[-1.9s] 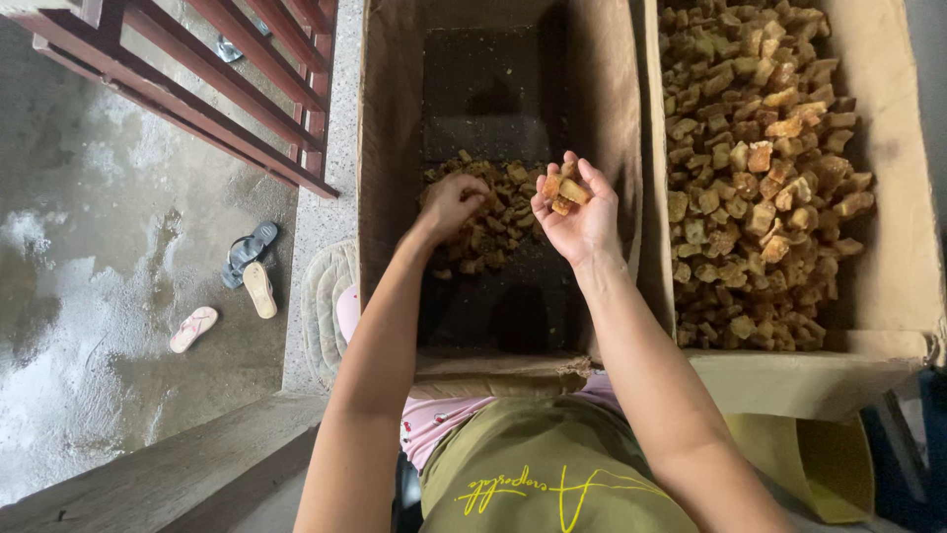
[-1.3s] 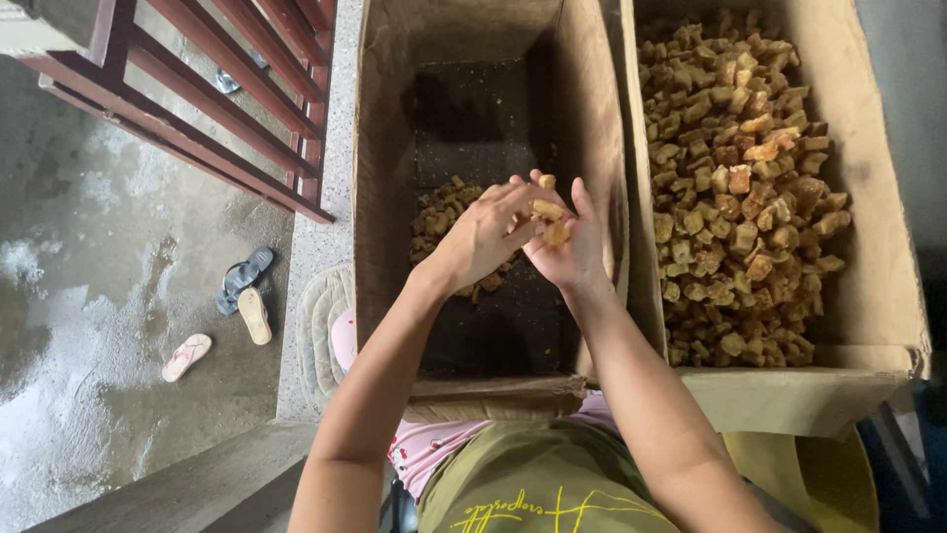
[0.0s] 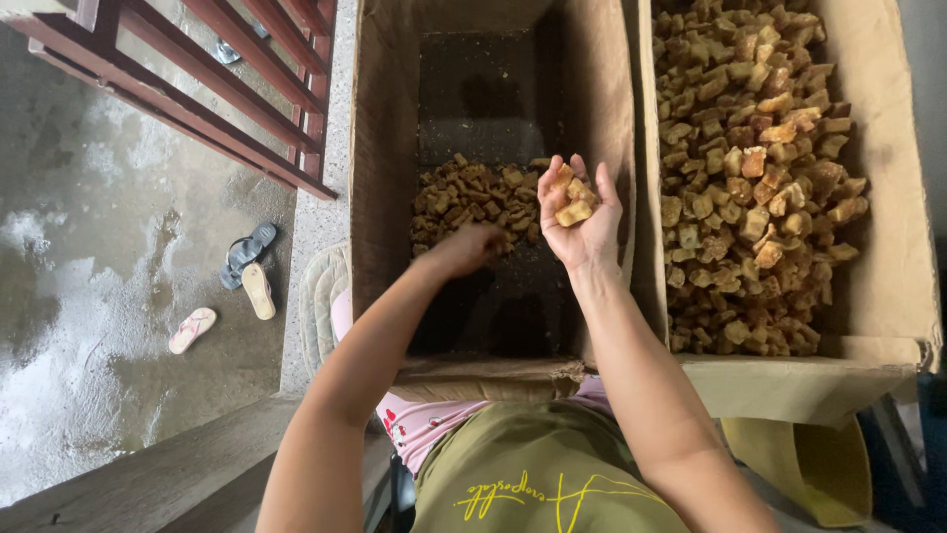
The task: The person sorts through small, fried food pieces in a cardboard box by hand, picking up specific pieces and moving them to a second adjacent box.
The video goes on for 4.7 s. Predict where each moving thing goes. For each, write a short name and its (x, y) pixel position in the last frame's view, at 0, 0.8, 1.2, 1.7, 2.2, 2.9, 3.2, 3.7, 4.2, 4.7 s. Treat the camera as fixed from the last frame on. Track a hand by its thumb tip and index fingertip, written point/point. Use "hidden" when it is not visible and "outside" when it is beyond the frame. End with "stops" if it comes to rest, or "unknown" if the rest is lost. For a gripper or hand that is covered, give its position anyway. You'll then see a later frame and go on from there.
handful of golden fried food pieces: (574, 200) (555, 197) (552, 195) (612, 178) (607, 183) (569, 189) (567, 190) (550, 194) (563, 190) (568, 191)
left hand: (490, 249)/(505, 238) (514, 164)/(520, 132) (522, 184)/(515, 124) (499, 170)/(509, 154) (557, 240)/(571, 225) (489, 167)/(511, 162) (499, 177)/(512, 160) (509, 179)/(520, 151) (494, 168)/(505, 147) (454, 169)/(461, 155)
right hand: (603, 159)/(578, 156) (582, 166)/(555, 153) (580, 164)/(544, 158) (641, 153)/(613, 131) (636, 157)/(607, 135) (608, 161)/(571, 149) (607, 161)/(570, 150) (589, 167)/(551, 151) (589, 156)/(565, 150) (615, 154)/(577, 143)

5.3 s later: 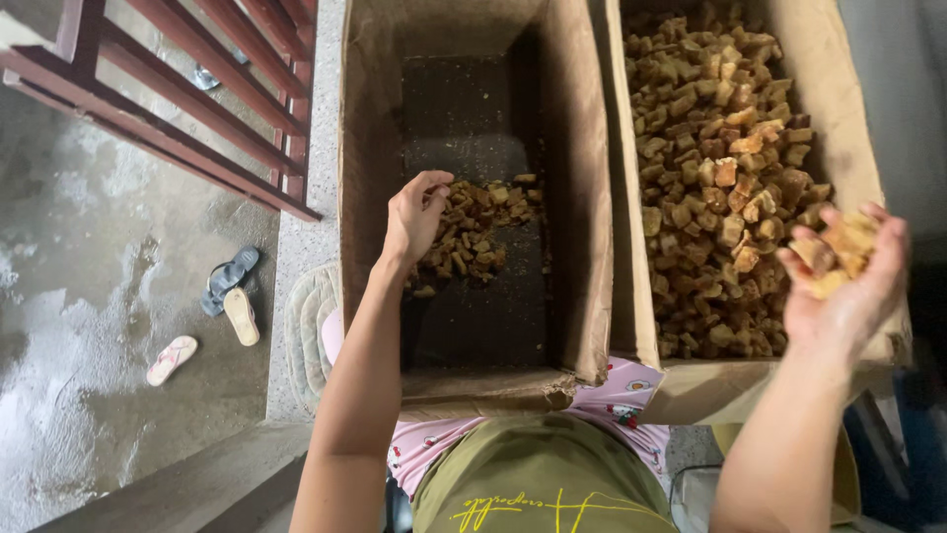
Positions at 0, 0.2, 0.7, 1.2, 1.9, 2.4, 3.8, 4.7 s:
handful of golden fried food pieces: (838, 252) (791, 275) hidden hidden hidden hidden hidden hidden
handful of golden fried food pieces: hidden hidden hidden hidden hidden (492, 201) (515, 220) (586, 187)
left hand: (441, 190)/(446, 174) (443, 192)/(444, 178) (506, 182)/(512, 165) (523, 206)/(527, 194) (507, 195)/(513, 187) (493, 194)/(499, 167) (492, 192)/(476, 131) (554, 197)/(549, 195)
right hand: (901, 228)/(851, 218) (867, 226)/(840, 221) (600, 152)/(583, 155) (591, 163)/(572, 168) (582, 162)/(568, 170) (538, 179)/(504, 186) (544, 174)/(497, 183) (628, 153)/(590, 142)

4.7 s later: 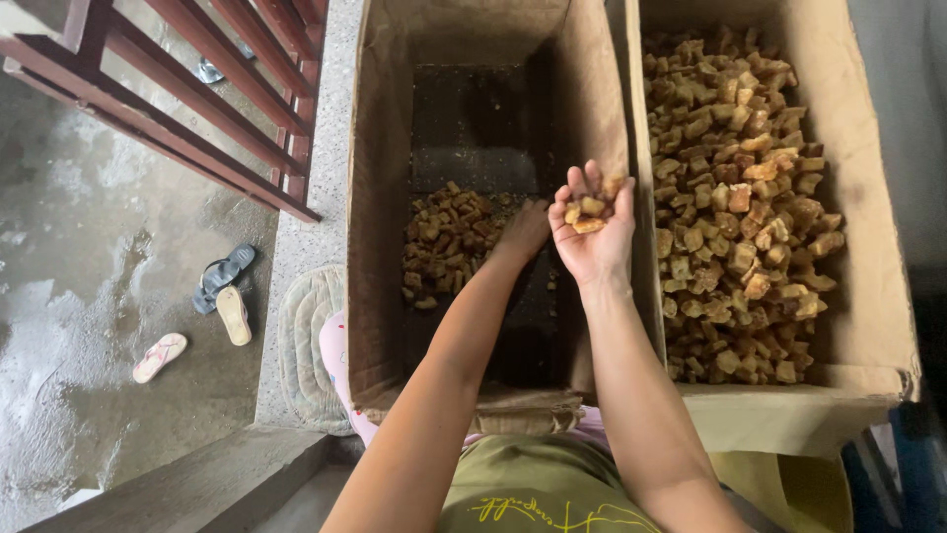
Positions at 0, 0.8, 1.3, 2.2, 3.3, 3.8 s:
handful of golden fried food pieces: (589, 210) (534, 230) (535, 231) (548, 221) (538, 225) (538, 229)
left hand: (556, 215)/(551, 213) (475, 195)/(478, 168) (461, 204)/(477, 180) (507, 278)/(513, 259) (507, 202)/(502, 175) (487, 214)/(490, 183)
right hand: (633, 179)/(595, 167) (565, 196)/(527, 192) (561, 194)/(526, 195) (583, 187)/(558, 174) (573, 198)/(540, 175) (568, 196)/(538, 173)

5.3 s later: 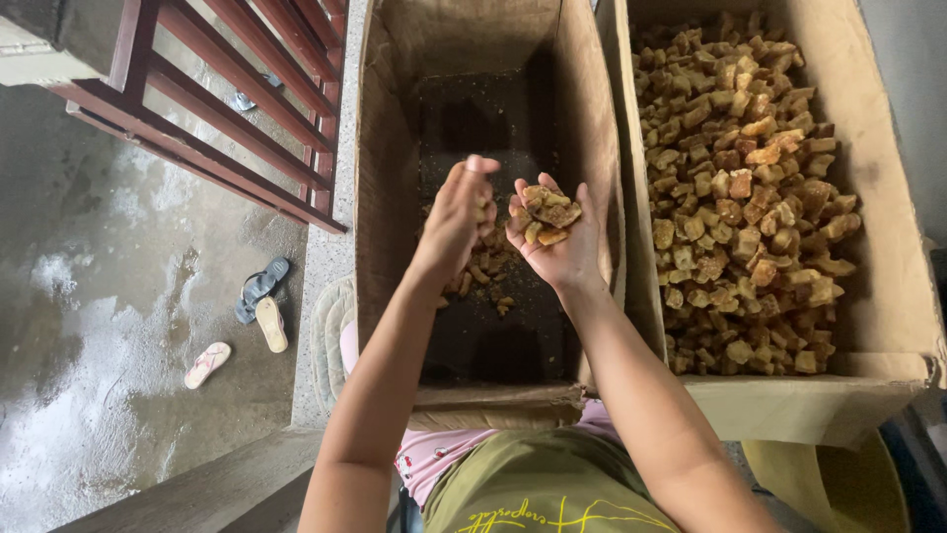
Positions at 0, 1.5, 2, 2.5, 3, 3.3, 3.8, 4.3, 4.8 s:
handful of golden fried food pieces: (545, 215) (541, 212) (572, 214) (717, 115) hidden hidden hidden hidden hidden
handful of golden fried food pieces: hidden hidden hidden hidden hidden hidden hidden (522, 226) (551, 218)
left hand: (489, 174)/(502, 174) (514, 196)/(502, 150) (439, 179)/(429, 165) (451, 185)/(441, 167) (415, 170)/(427, 179) (447, 228)/(447, 204) (446, 233)/(460, 215) (508, 213)/(504, 171) (466, 212)/(469, 203)
right hand: (583, 187)/(543, 175) (576, 187)/(531, 166) (613, 176)/(572, 165) (776, 64)/(747, 75) (613, 165)/(597, 171) (570, 181)/(556, 192) (566, 184)/(553, 194) (550, 189)/(528, 195) (582, 183)/(561, 187)

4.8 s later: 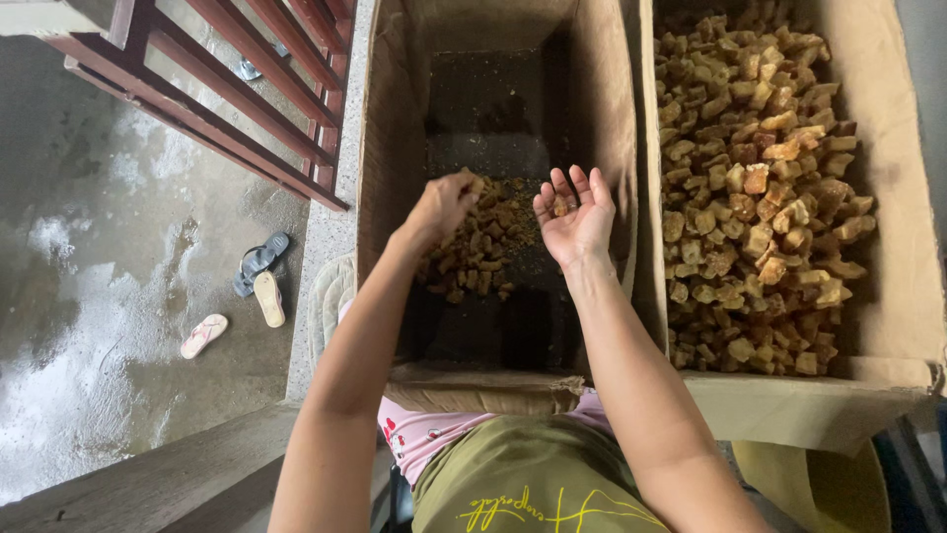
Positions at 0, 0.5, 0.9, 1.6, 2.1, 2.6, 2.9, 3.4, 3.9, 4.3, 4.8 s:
left hand: (475, 194)/(479, 186) (485, 218)/(492, 192) (474, 206)/(478, 198) (482, 181)/(489, 162) (464, 202)/(472, 186) (470, 211)/(484, 192) (482, 166)/(486, 167) (465, 177)/(485, 166) (467, 201)/(468, 191) (504, 181)/(508, 174) (478, 193)/(482, 176)
right hand: (597, 170)/(575, 173) (587, 172)/(570, 180) (587, 168)/(566, 168) (590, 169)/(577, 167) (587, 170)/(572, 165) (596, 173)/(569, 171) (587, 168)/(564, 170) (581, 169)/(564, 173) (582, 166)/(565, 170) (584, 163)/(544, 161) (581, 167)/(570, 161)

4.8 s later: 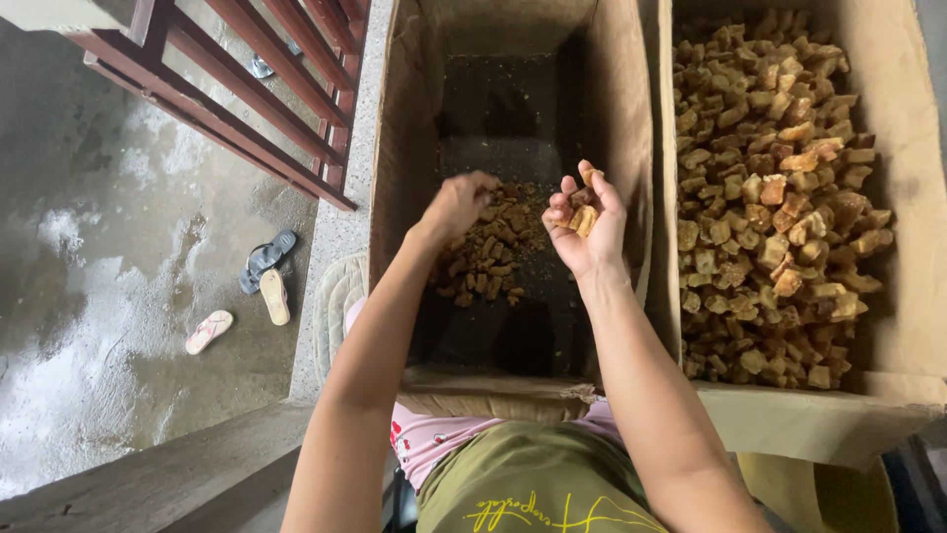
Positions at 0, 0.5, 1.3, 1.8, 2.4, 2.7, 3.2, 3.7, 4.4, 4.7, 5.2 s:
handful of golden fried food pieces: (580, 212) (582, 208) (587, 199) (582, 206) (570, 205) (653, 180) hidden hidden hidden hidden hidden
small golden fried food piece: hidden hidden hidden hidden hidden hidden hidden hidden hidden (500, 183) (575, 219)
left hand: (489, 195)/(494, 179) (492, 190)/(497, 178) (515, 181)/(524, 166) (509, 218)/(514, 214) (544, 198)/(552, 167) (476, 156)/(480, 147) (468, 156)/(470, 146) (488, 231)/(497, 212) (497, 217)/(503, 214) (502, 188)/(503, 179) (490, 246)/(499, 228)
right hand: (594, 172)/(584, 167) (612, 169)/(587, 168) (620, 177)/(597, 166) (617, 178)/(594, 173) (602, 172)/(572, 166) (697, 139)/(672, 150) (902, 58)/(910, 63) (593, 175)/(586, 176) (585, 178)/(578, 180) (585, 181)/(577, 183) (594, 182)/(582, 190)

